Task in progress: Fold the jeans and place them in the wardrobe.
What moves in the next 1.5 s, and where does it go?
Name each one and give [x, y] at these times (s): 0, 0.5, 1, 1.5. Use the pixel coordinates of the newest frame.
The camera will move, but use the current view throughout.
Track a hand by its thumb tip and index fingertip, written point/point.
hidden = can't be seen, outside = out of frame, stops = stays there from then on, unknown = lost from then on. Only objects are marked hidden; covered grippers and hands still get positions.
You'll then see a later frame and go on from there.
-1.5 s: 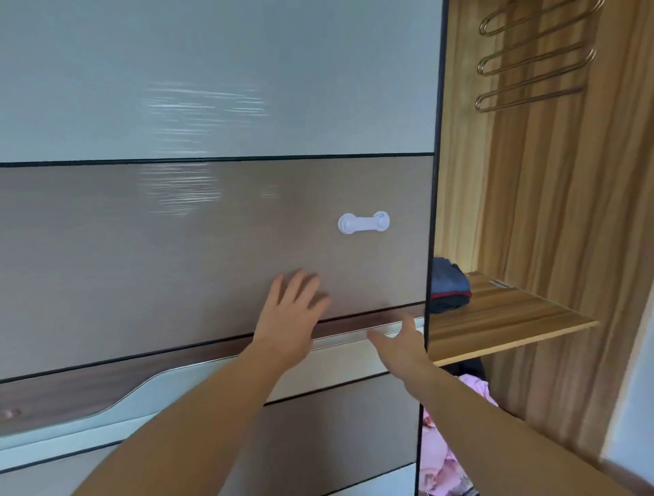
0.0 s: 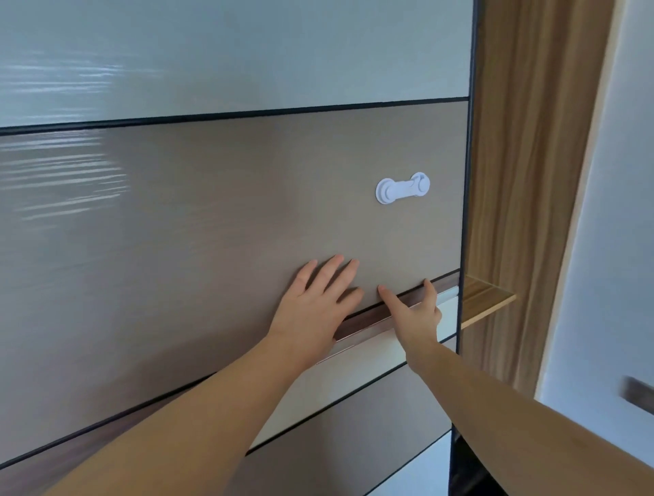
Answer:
brown and white sliding wardrobe door: [245, 230] [373, 200] [423, 185] [419, 191]
left hand: [321, 344]/[343, 297] [441, 272]/[455, 242] [492, 259]/[506, 219] [508, 277]/[512, 242]
right hand: [383, 284]/[424, 278] [470, 256]/[490, 258] [507, 242]/[523, 243] [551, 275]/[565, 241]

